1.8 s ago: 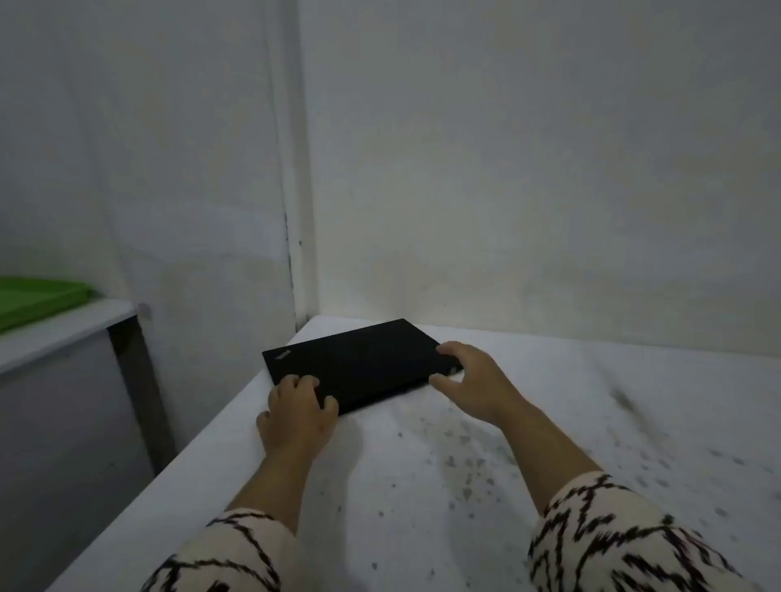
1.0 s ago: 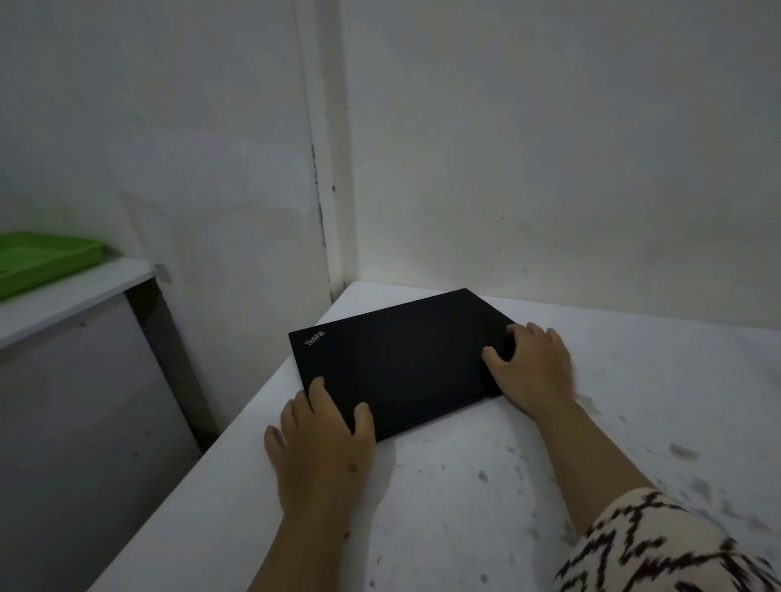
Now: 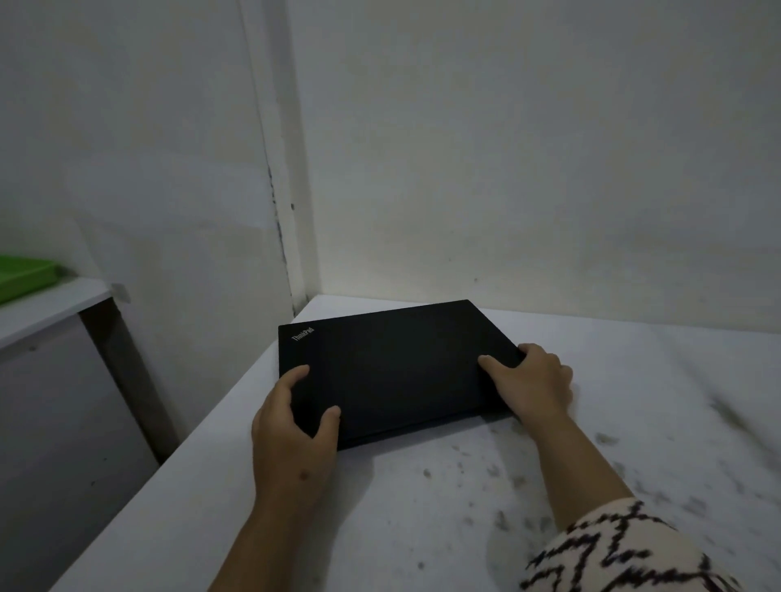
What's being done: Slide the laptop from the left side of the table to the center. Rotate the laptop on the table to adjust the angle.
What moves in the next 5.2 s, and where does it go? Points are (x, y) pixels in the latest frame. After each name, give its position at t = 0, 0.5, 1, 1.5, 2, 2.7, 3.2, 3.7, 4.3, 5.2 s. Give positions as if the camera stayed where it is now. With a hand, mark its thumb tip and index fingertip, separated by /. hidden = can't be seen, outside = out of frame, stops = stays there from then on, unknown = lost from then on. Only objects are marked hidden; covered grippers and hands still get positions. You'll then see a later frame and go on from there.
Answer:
black ThinkPad laptop: (400, 367) (531, 405) (683, 458) (680, 464) (663, 463) (650, 458) (681, 481) (679, 482) (665, 472) (658, 472)
left hand: (335, 407)/(309, 363) (466, 444)/(432, 389) (613, 494)/(567, 425) (607, 500)/(561, 435) (562, 430)/(507, 392) (519, 406)/(490, 376) (533, 425)/(507, 387) (522, 431)/(510, 409) (514, 459)/(510, 437) (553, 517)/(529, 468)
right hand: (484, 351)/(516, 349) (630, 396)/(659, 404) outside outside (707, 466)/outside (722, 461)/(740, 430) (672, 496)/(762, 450) (658, 507)/(730, 445) (691, 490)/(767, 449) outside/(680, 492)

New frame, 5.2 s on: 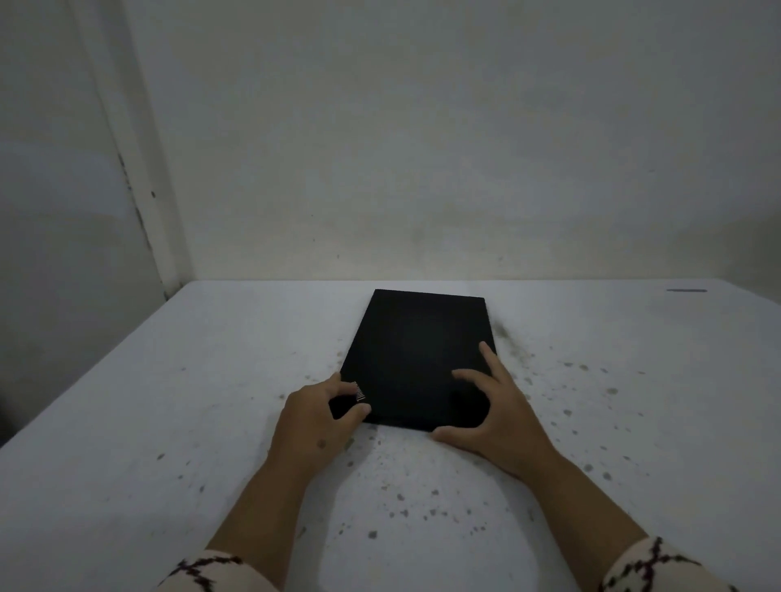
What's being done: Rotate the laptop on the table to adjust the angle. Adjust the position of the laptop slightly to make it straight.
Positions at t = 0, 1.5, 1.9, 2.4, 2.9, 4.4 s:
black ThinkPad laptop: (423, 354) (438, 360) (444, 359) (444, 353) (446, 347) (455, 361)
left hand: (365, 400)/(355, 375) (411, 405)/(398, 373) (408, 383)/(399, 353) (431, 401)/(415, 363) (410, 370)/(405, 336) (392, 343)/(364, 324)
right hand: (430, 430)/(446, 369) (421, 423)/(457, 360) (459, 389)/(501, 365) (472, 377)/(503, 349) (403, 405)/(441, 357) (468, 381)/(504, 357)

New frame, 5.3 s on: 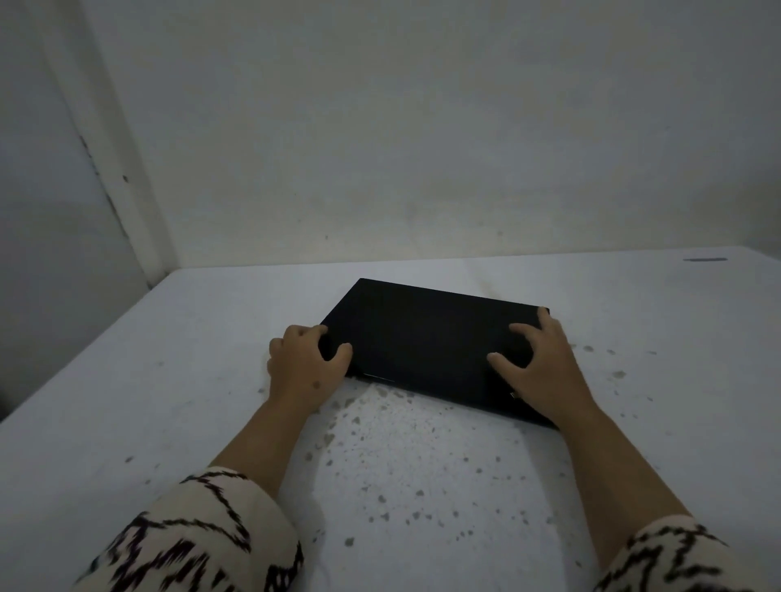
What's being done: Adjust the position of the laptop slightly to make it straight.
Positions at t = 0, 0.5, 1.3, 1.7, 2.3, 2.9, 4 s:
left hand: (345, 339)/(322, 324) (381, 376)/(352, 323) (383, 394)/(358, 355) (359, 375)/(354, 364) (379, 397)/(351, 360) (387, 413)/(347, 369) (384, 404)/(370, 365)
right hand: (486, 352)/(507, 322) (438, 401)/(469, 344) (476, 405)/(483, 359) (487, 389)/(492, 356) (466, 413)/(482, 346) stops

